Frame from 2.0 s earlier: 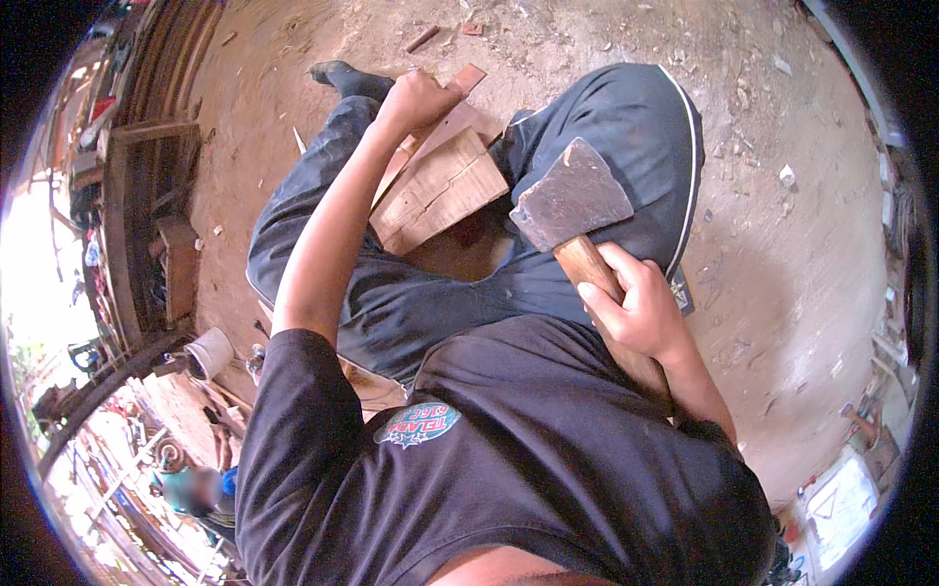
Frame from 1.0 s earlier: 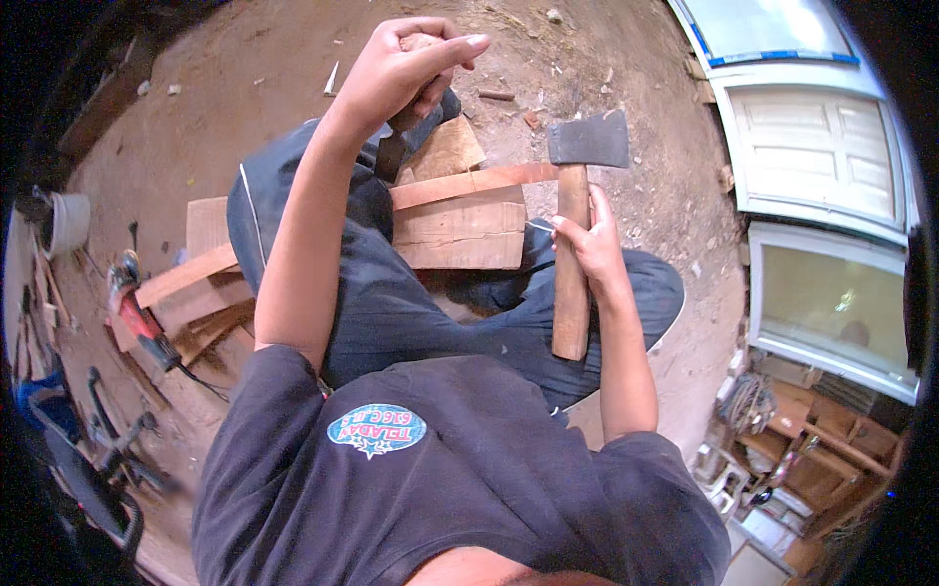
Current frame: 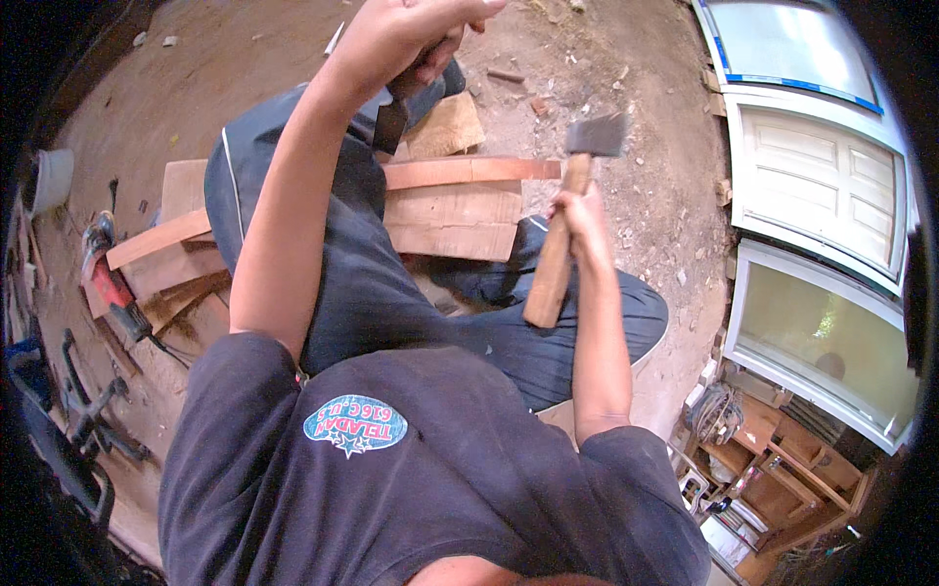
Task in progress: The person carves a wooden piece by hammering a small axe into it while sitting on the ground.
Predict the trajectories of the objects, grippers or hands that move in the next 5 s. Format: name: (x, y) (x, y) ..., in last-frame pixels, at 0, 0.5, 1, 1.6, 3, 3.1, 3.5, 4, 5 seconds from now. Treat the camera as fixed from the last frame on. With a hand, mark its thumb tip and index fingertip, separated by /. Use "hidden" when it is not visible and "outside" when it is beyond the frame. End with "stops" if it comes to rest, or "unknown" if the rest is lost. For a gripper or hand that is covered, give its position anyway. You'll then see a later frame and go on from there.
small axe with wooden handle: (572, 198) (581, 198) (589, 204) (553, 273) (557, 271) (548, 264) (529, 256) (518, 261) (513, 273)
chisel with wooden handle: (405, 85) (384, 87) (394, 98) (493, 114) (485, 202) (477, 209) (451, 235) (440, 231) (440, 217)
long narrow reddish wooden strip: (405, 176) (405, 176) (405, 176) (405, 176) (397, 203) (393, 199) (417, 196) (428, 195) (442, 200)
left hand: outside/(466, 21) outside/(450, 21) (498, 18)/(461, 45) (532, 129)/(523, 118) (495, 133)/(477, 162) (476, 132)/(459, 164) (452, 174)/(426, 192) (432, 196)/(411, 186) (452, 169)/(424, 160)
right hand: (556, 196)/(560, 185) (564, 194)/(572, 187) (575, 192)/(577, 180) (545, 259)/(540, 247) (561, 245)/(561, 236) (550, 239)/(550, 231) (524, 233)/(525, 221) (519, 231)/(523, 221) (510, 253)/(514, 235)

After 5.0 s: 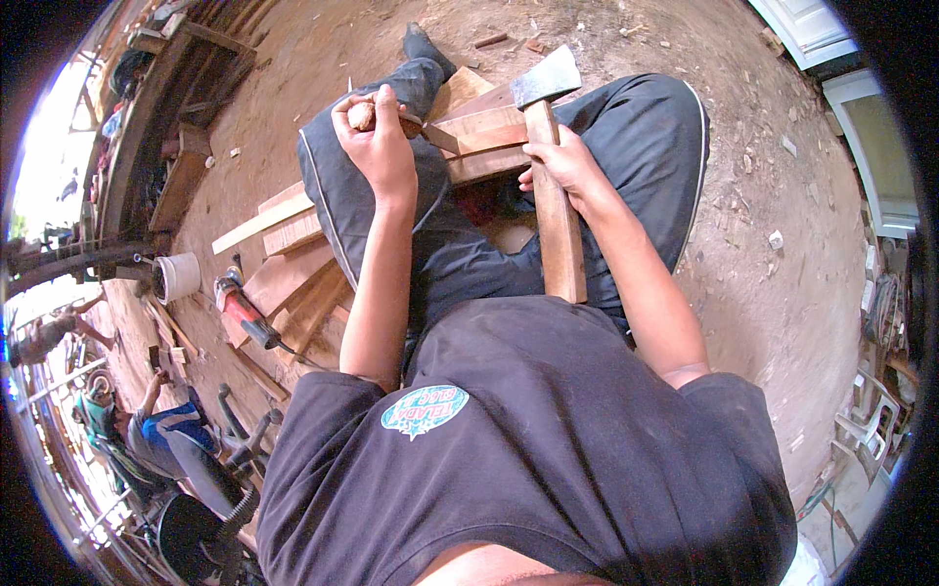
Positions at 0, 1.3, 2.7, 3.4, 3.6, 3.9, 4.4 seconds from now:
small axe with wooden handle: (547, 164) (612, 186) (597, 163) (597, 165) (597, 165) (594, 163) (598, 154)
chisel with wooden handle: (406, 125) (411, 110) (400, 153) (408, 152) (411, 151) (425, 151) (466, 135)
long narrow reddish wooden strip: (468, 142) (292, 208) stops
left hand: (384, 89)/(367, 96) (435, 90)/(427, 97) (425, 132)/(414, 141) (435, 132)/(421, 140) (439, 131)/(425, 140) (457, 132)/(443, 145) (491, 128)/(479, 131)
right hand: (526, 144)/(531, 133) (585, 252)/(568, 218) (595, 201)/(582, 199) (595, 200)/(583, 199) (595, 202)/(583, 201) (591, 205)/(580, 204) (587, 254)/(584, 235)

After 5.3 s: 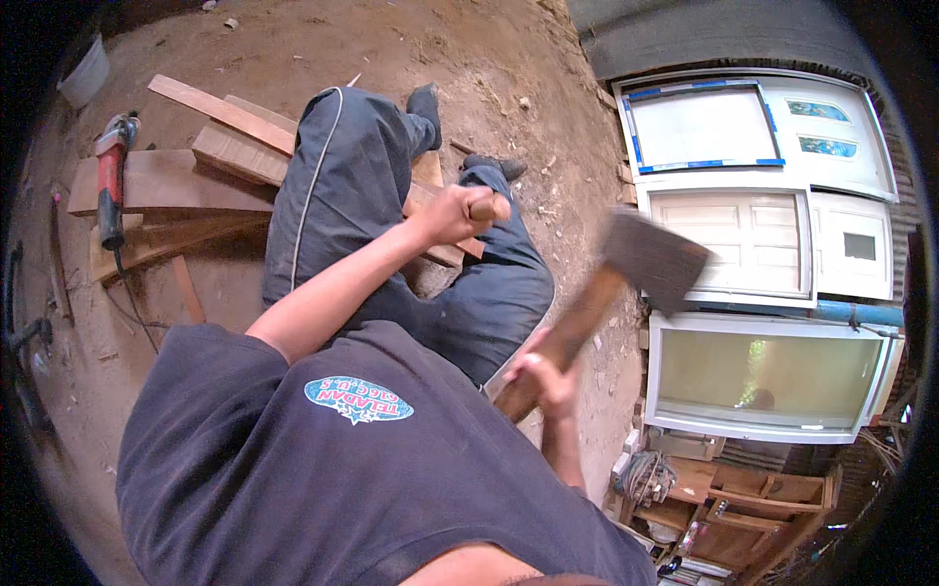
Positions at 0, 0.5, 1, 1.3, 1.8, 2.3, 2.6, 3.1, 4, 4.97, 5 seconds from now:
small axe with wooden handle: (594, 300) (520, 288) (538, 300) (709, 345) (575, 304) (521, 334) (508, 332) stops
chisel with wooden handle: (478, 209) (474, 219) (479, 219) (473, 213) (476, 206) (447, 192) (442, 183) (435, 269) (442, 151) stops
left hand: (483, 220)/(485, 210) (485, 225)/(481, 216) (492, 227)/(488, 216) (486, 224)/(483, 212) (485, 217)/(488, 205) (474, 203)/(456, 206) (472, 196)/(458, 198) (454, 298)/(450, 285) (459, 134)/(448, 141) (463, 148)/(452, 153) (463, 149)/(452, 153)
right hand: (534, 356)/(539, 338) (496, 350)/(496, 343) (517, 353)/(514, 351) (622, 357)/(627, 333) (532, 347)/(527, 348) (501, 357)/(492, 356) (492, 352)/(482, 353) (497, 349)/(483, 351) stops

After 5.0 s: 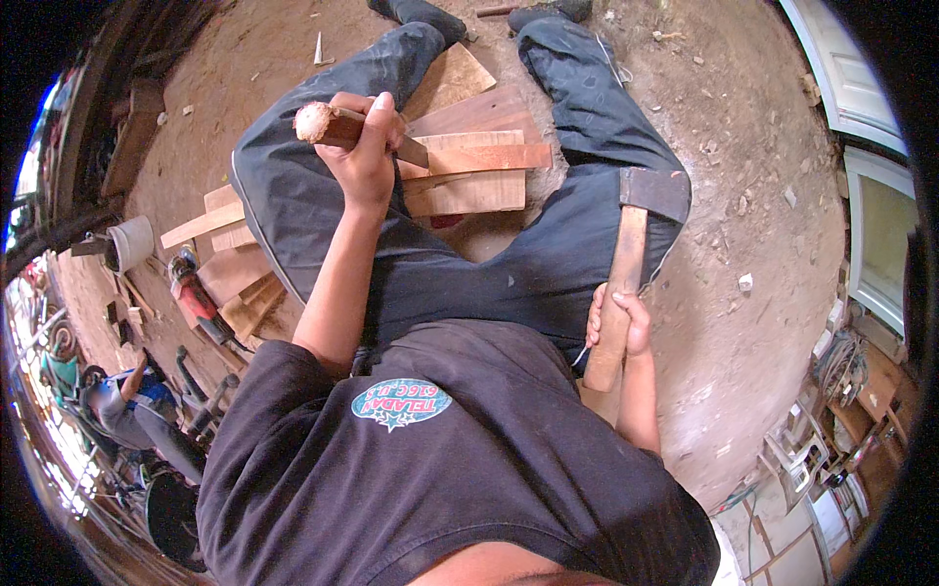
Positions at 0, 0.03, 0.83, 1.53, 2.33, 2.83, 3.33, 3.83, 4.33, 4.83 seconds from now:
small axe with wooden handle: (627, 261) (627, 260) hidden hidden (552, 136) hidden hidden (617, 101) (591, 273) (547, 256)
chisel with wooden handle: (367, 135) (367, 134) (445, 68) (459, 71) (456, 79) (452, 76) (446, 78) (451, 76) (422, 85) (402, 123)
left hand: (386, 98)/(376, 117) (388, 98)/(378, 117) (472, 65)/(463, 54) (477, 69)/(466, 53) (480, 71)/(466, 58) (474, 70)/(462, 62) (476, 68)/(461, 64) (471, 70)/(453, 67) (452, 76)/(444, 67) (442, 104)/(425, 125)
right hand: (618, 293)/(601, 299) (617, 293)/(601, 298) (832, 258)/(810, 127) (904, 250)/(815, 40) (573, 263)/(604, 229) (726, 193)/(728, 132) unknown

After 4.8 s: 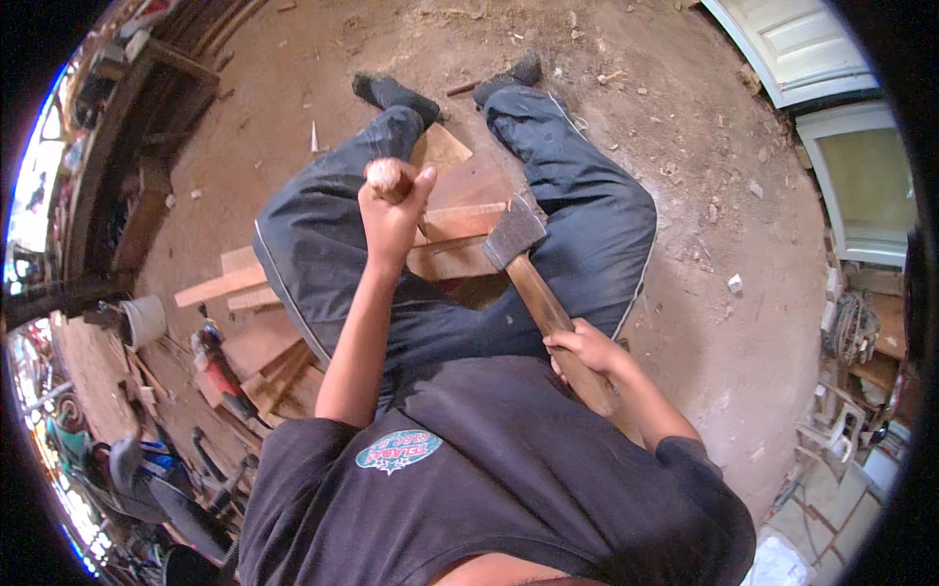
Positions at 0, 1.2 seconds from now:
chisel with wooden handle: (398, 193) (419, 296)
left hand: (428, 174)/(416, 193) (439, 301)/(436, 289)
right hand: (546, 339)/(552, 350) (518, 298)/(528, 281)

